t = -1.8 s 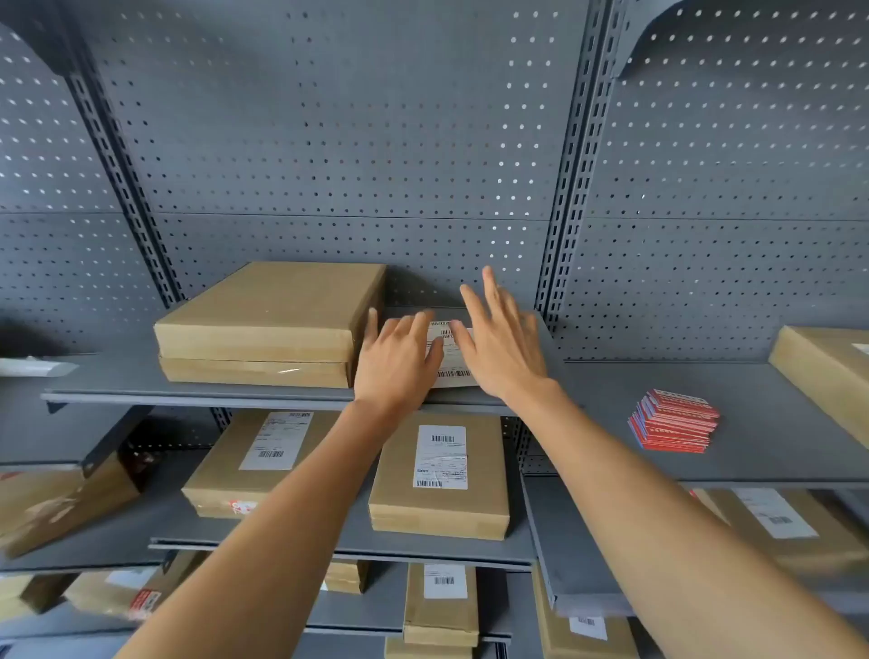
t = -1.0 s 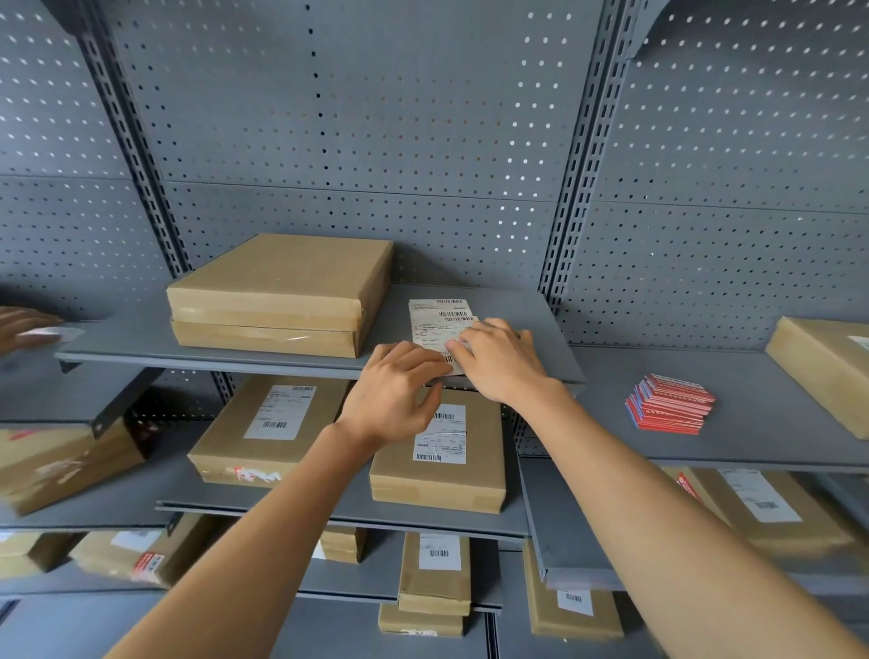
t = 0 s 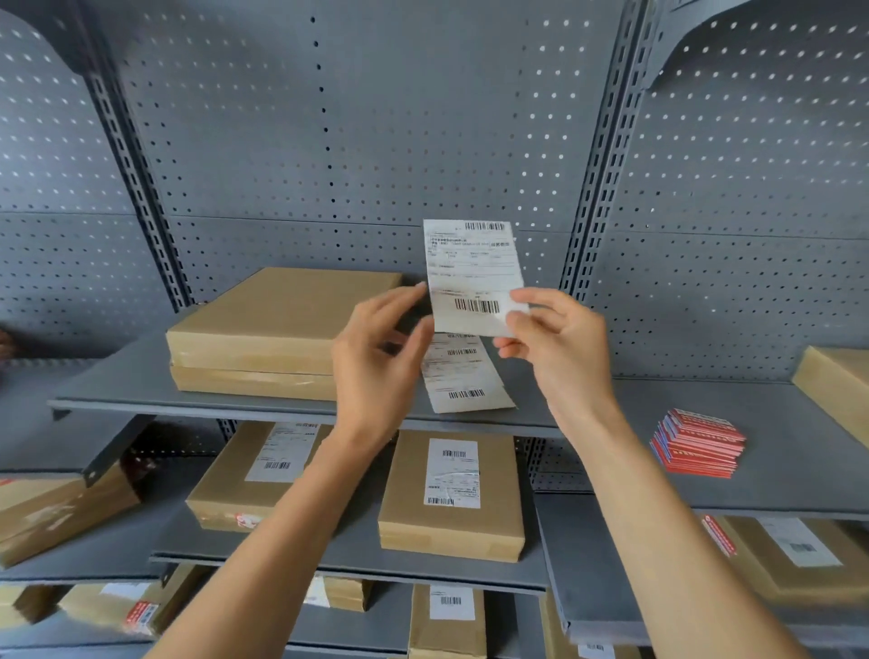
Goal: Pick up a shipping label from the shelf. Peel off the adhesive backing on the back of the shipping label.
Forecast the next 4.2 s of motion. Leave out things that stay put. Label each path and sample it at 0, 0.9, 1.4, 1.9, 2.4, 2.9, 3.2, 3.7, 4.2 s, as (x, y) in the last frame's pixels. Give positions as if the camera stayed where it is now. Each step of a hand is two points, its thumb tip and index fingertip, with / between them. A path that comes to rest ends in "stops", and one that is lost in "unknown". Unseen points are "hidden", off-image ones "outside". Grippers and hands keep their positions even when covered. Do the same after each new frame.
white printed shipping label: (472, 277) (263, 179) (248, 175) (225, 207) (227, 196) (247, 222) (266, 217) (292, 219) (299, 214)
translucent white backing paper: hidden hidden hidden hidden hidden (189, 232) (179, 213) (177, 222) (141, 236)
left hand: (425, 319)/(424, 292) (255, 242)/(269, 249) (244, 230)/(250, 240) (262, 239)/(271, 240) (260, 244)/(271, 250) (258, 248)/(261, 257) (246, 250)/(251, 261) (207, 261)/(212, 273) (148, 277)/(152, 294)
right hand: (516, 321)/(511, 300) (339, 233)/(339, 214) (327, 226)/(325, 208) (252, 236)/(260, 225) (262, 241)/(263, 236) (301, 233)/(287, 237) (325, 224)/(312, 228) (358, 200)/(344, 207) (365, 178)/(357, 189)

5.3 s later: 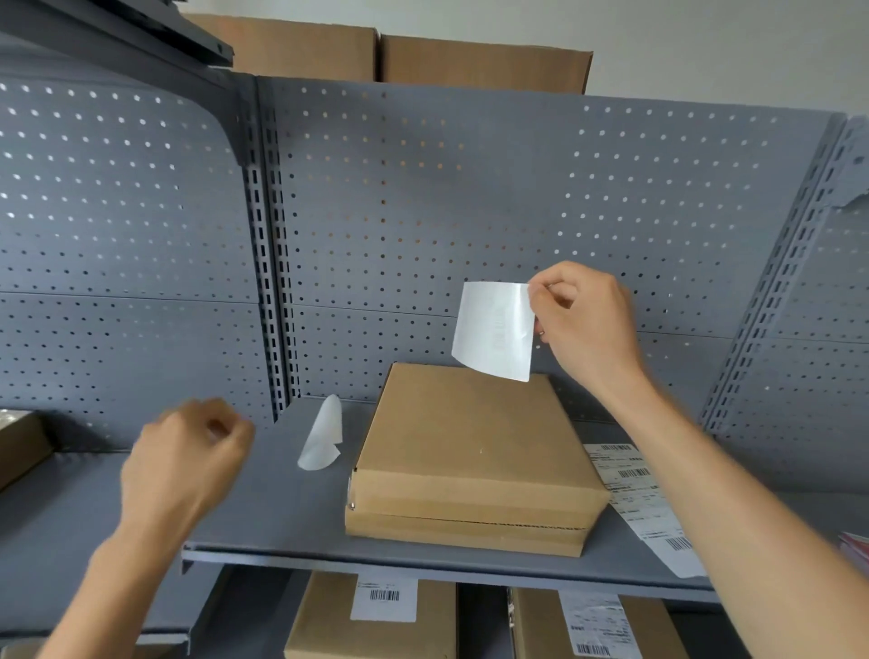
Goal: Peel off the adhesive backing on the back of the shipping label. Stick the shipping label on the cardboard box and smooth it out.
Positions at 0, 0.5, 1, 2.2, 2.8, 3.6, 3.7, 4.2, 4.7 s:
white printed shipping label: (494, 329) (508, 332) (488, 306) (475, 388) (474, 405) (472, 413) stops
left hand: (240, 430)/(240, 448) (467, 277)/(473, 320) (470, 284)/(485, 299) (434, 371)/(425, 392) (430, 393)/(426, 409) (430, 395)/(416, 406) (431, 397)/(416, 408) (407, 376)/(411, 384) (466, 367)/(430, 381)
right hand: (541, 286)/(531, 300) (533, 287)/(528, 307) (482, 375)/(493, 361) (513, 371)/(515, 390) (515, 397)/(529, 412) (509, 405)/(523, 418) (508, 404)/(525, 415) (528, 390)/(542, 399) (470, 369)/(497, 382)

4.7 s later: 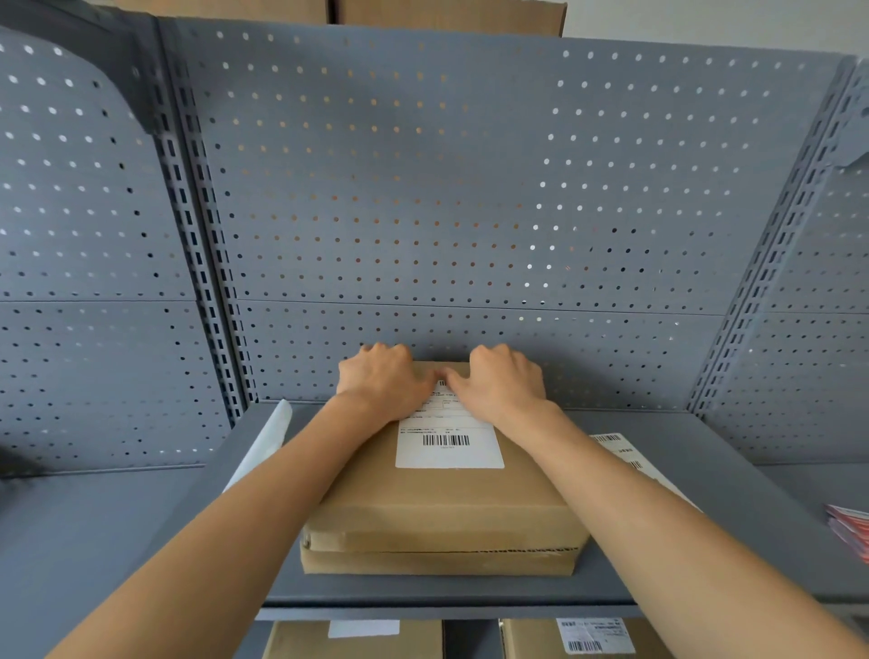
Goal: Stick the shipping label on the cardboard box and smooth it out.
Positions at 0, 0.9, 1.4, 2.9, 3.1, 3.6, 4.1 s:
left hand: (440, 363)/(401, 381) (405, 365)/(400, 353) (433, 389)/(418, 381) (422, 400)/(406, 403) (406, 402)/(401, 413) (389, 402)/(389, 419) (419, 419)/(400, 427)
right hand: (445, 365)/(475, 377) (466, 365)/(490, 361) (444, 386)/(478, 368) (455, 397)/(492, 381) (471, 396)/(492, 381) (487, 398)/(493, 383) (455, 415)/(488, 398)

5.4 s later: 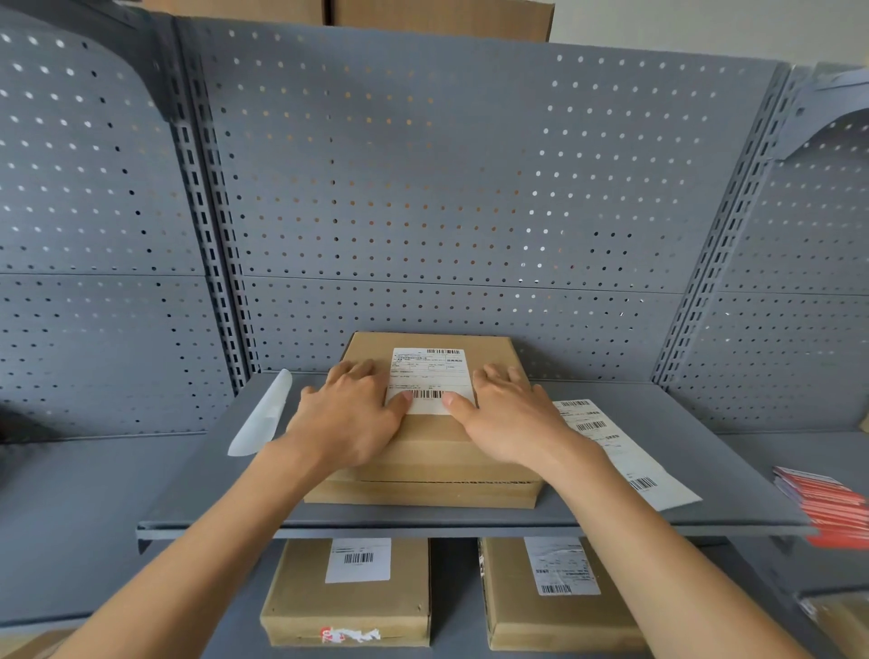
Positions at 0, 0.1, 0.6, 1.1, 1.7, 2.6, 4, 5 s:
left hand: (405, 388)/(391, 386) (395, 386)/(387, 392) (383, 353)/(388, 359) (430, 339)/(404, 338) (423, 335)/(412, 337) (423, 396)/(420, 378) (430, 448)/(405, 402) (259, 402)/(252, 380)
right hand: (448, 390)/(477, 375) (460, 389)/(479, 367) (467, 371)/(476, 366) (435, 339)/(462, 353) (436, 337)/(448, 344) (431, 379)/(428, 359) (434, 436)/(433, 402) (349, 387)/(344, 392)

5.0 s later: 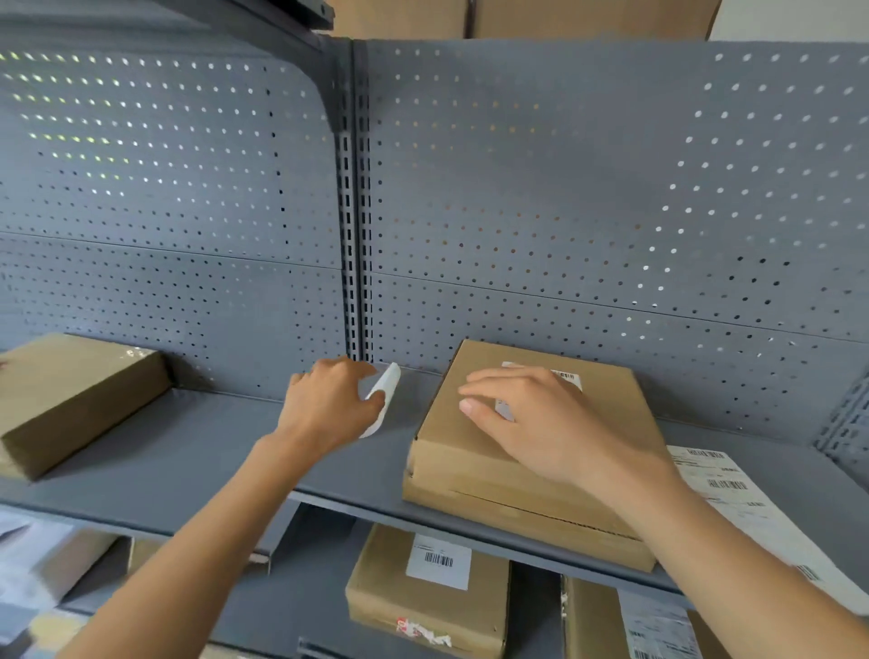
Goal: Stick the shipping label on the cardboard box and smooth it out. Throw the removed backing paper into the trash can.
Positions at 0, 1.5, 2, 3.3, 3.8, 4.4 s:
translucent white backing paper: (379, 399) (259, 359) outside outside outside outside
left hand: (378, 392)/(373, 371) (195, 348)/(205, 345) outside outside outside outside
right hand: (469, 394)/(460, 397) (316, 341)/(322, 304) (39, 528)/(45, 493) outside outside outside

